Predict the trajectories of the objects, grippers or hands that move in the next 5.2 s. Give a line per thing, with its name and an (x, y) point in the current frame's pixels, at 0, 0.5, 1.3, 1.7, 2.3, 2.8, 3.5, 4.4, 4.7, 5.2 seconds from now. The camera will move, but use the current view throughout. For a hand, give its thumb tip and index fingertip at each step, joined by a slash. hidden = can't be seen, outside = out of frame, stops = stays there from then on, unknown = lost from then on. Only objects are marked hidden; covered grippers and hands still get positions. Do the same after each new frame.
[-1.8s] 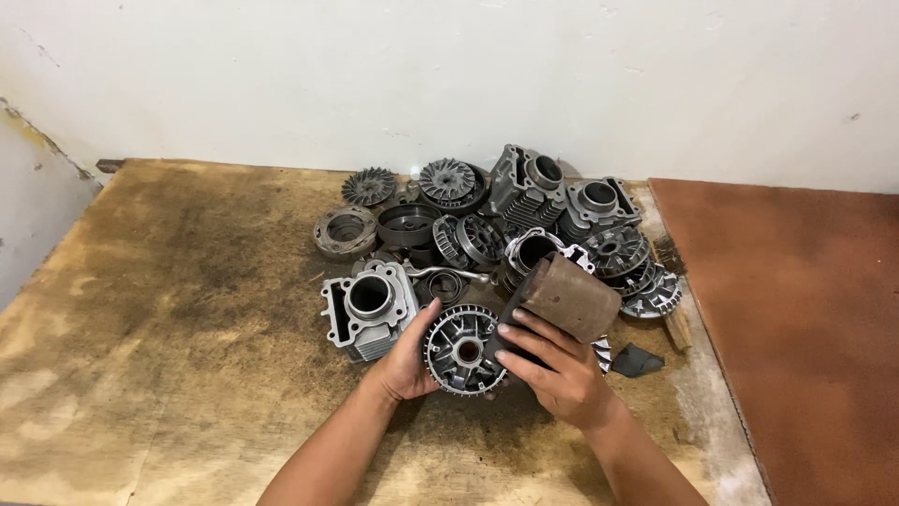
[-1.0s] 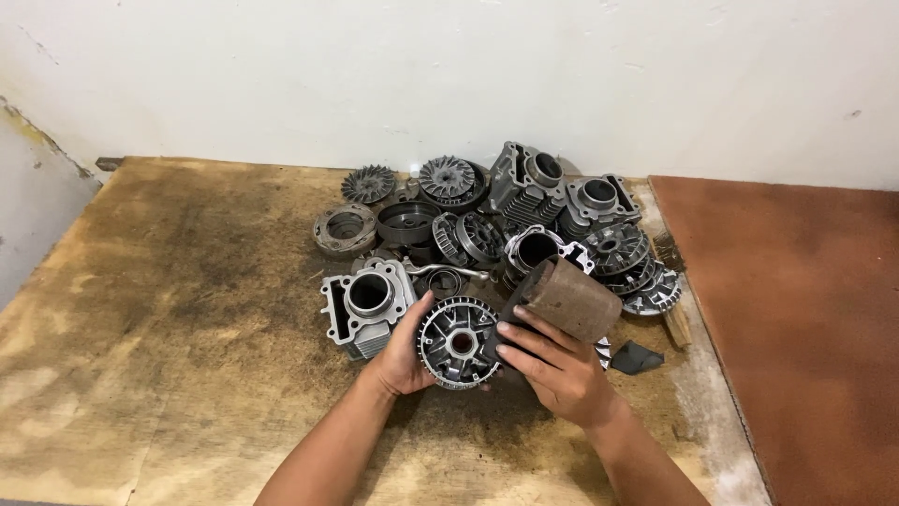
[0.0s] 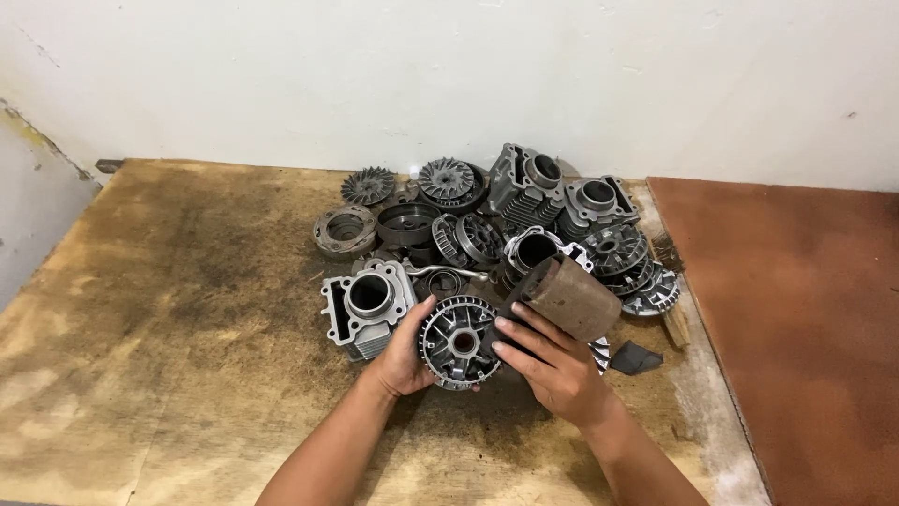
right hand: (509, 357)/(496, 346) (507, 356)/(493, 347) (508, 356)/(493, 344) (508, 355)/(493, 344) (508, 354)/(493, 344) (516, 349)/(488, 338) (519, 345)/(491, 337) stops

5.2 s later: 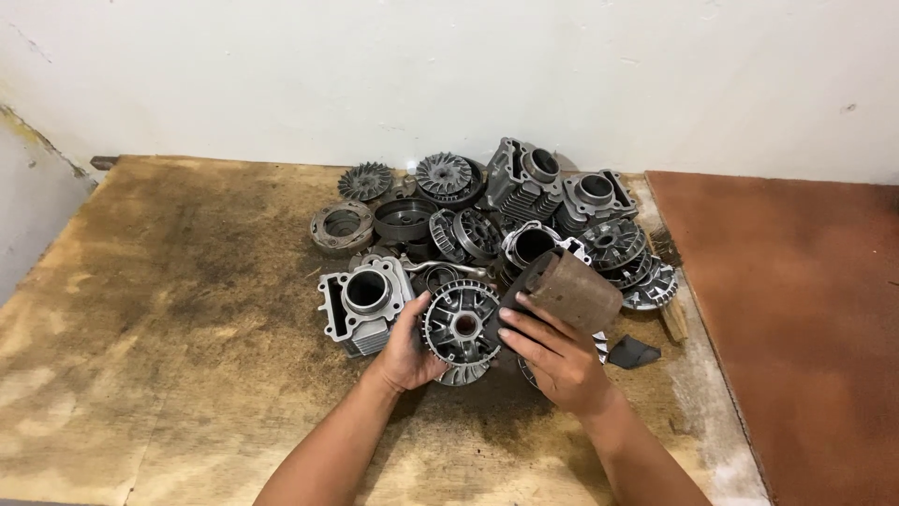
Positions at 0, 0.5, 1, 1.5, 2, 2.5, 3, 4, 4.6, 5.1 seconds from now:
round finned metal variator pulley: (465, 325) (463, 323) (463, 325) (454, 316) (449, 317) (446, 323) (447, 324) (450, 311) stops
brown roll of sandpaper: (565, 299) (563, 295) (563, 295) (573, 297) (552, 312) (548, 319) (550, 310) (545, 306) (544, 307) (554, 301)
left hand: (423, 291)/(467, 297) (421, 290)/(466, 293) (423, 295)/(465, 293) (408, 284)/(458, 285) (410, 283)/(461, 281) (406, 278)/(464, 287) (408, 277)/(462, 286) (407, 284)/(459, 279) (397, 283)/(457, 275) (408, 291)/(458, 278)
right hand: (523, 341)/(496, 328) (519, 341)/(495, 332) (521, 346)/(498, 336) (532, 351)/(502, 338) (507, 362)/(490, 352) (510, 362)/(490, 365) (509, 366)/(492, 357) (501, 350)/(484, 349) (497, 347)/(483, 341) (501, 344)/(488, 335)

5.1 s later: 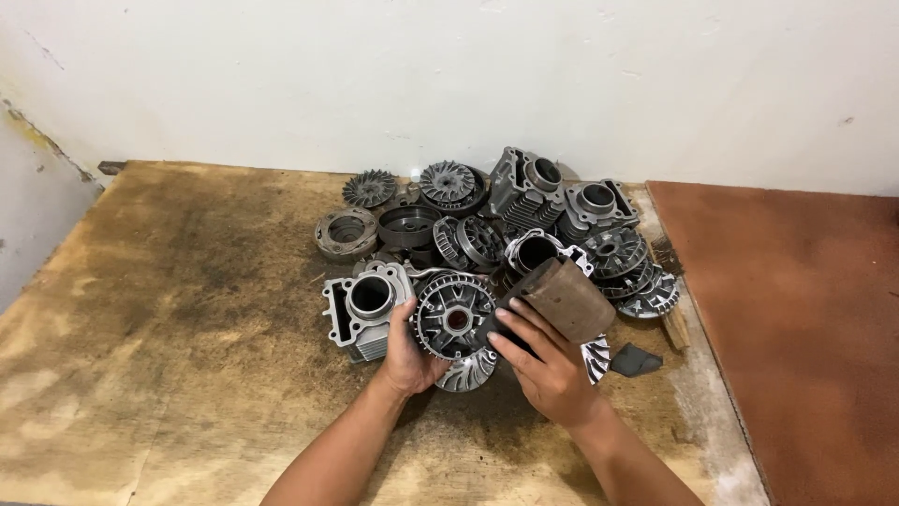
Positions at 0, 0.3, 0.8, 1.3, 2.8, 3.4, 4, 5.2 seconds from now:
brown roll of sandpaper: (556, 306) (560, 303) (588, 313) (572, 321) (582, 321) (596, 295) (551, 282) (544, 300)
left hand: (412, 295)/(461, 283) (416, 299)/(462, 289) (410, 298)/(458, 287) (422, 302)/(466, 295) (417, 300)/(466, 292) (419, 283)/(473, 276) (423, 281)/(466, 276) (427, 290)/(472, 302)
right hand: (503, 348)/(490, 339) (506, 345)/(491, 335) (530, 348)/(519, 343) (512, 352)/(502, 343) (523, 351)/(512, 347) (521, 341)/(511, 330) (500, 323)/(482, 303) (503, 344)/(482, 330)

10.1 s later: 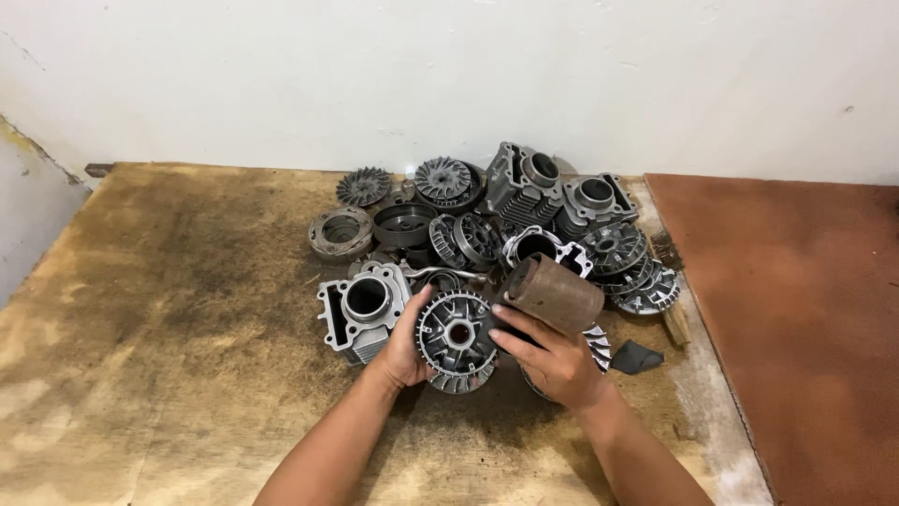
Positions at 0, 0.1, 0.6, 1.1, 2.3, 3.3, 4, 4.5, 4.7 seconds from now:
round finned metal variator pulley: (459, 333) (456, 329) (461, 328) (469, 331) (468, 327) (471, 329) stops

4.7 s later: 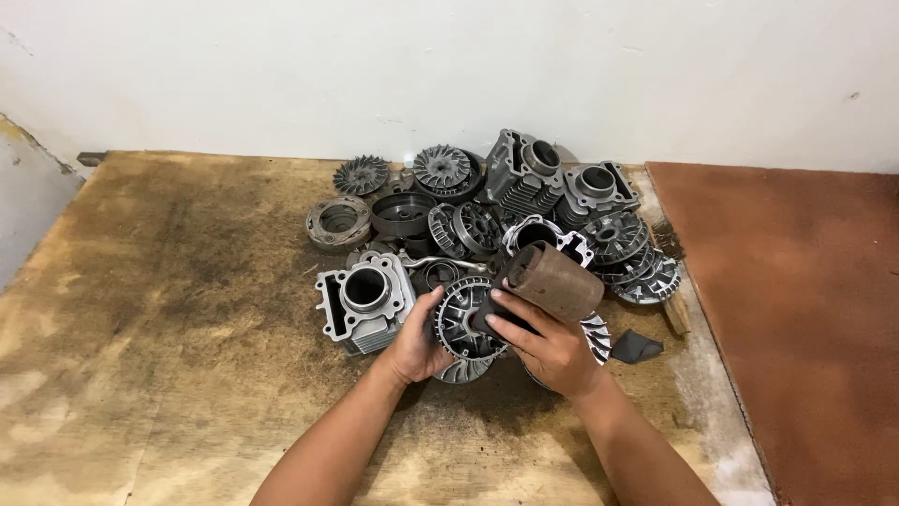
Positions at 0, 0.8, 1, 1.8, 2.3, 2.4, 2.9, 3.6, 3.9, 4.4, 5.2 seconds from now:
round finned metal variator pulley: (476, 319) (472, 319) (472, 317) (469, 317) (467, 315) (466, 315) (461, 316) (457, 310) (455, 307) (462, 309) (464, 299)
brown roll of sandpaper: (549, 287) (551, 284) (551, 282) (552, 276) (552, 264) (554, 264) (543, 289) (545, 283) (542, 288) (545, 286) (542, 262)
left hand: (434, 286)/(476, 292) (434, 288)/(472, 290) (432, 285)/(473, 288) (429, 286)/(471, 287) (428, 287)/(467, 285) (426, 284)/(468, 286) (416, 279)/(465, 283) (415, 275)/(464, 277) (413, 272)/(461, 273) (418, 282)/(460, 277) (425, 279)/(472, 272)
right hand: (505, 333)/(485, 318) (510, 331)/(490, 316) (510, 333)/(493, 318) (511, 336)/(493, 318) (510, 336)/(495, 315) (513, 336)/(498, 317) (504, 339)/(481, 326) (507, 344)/(487, 327) (501, 350)/(484, 334) (502, 337)/(481, 324) (510, 319)/(489, 294)

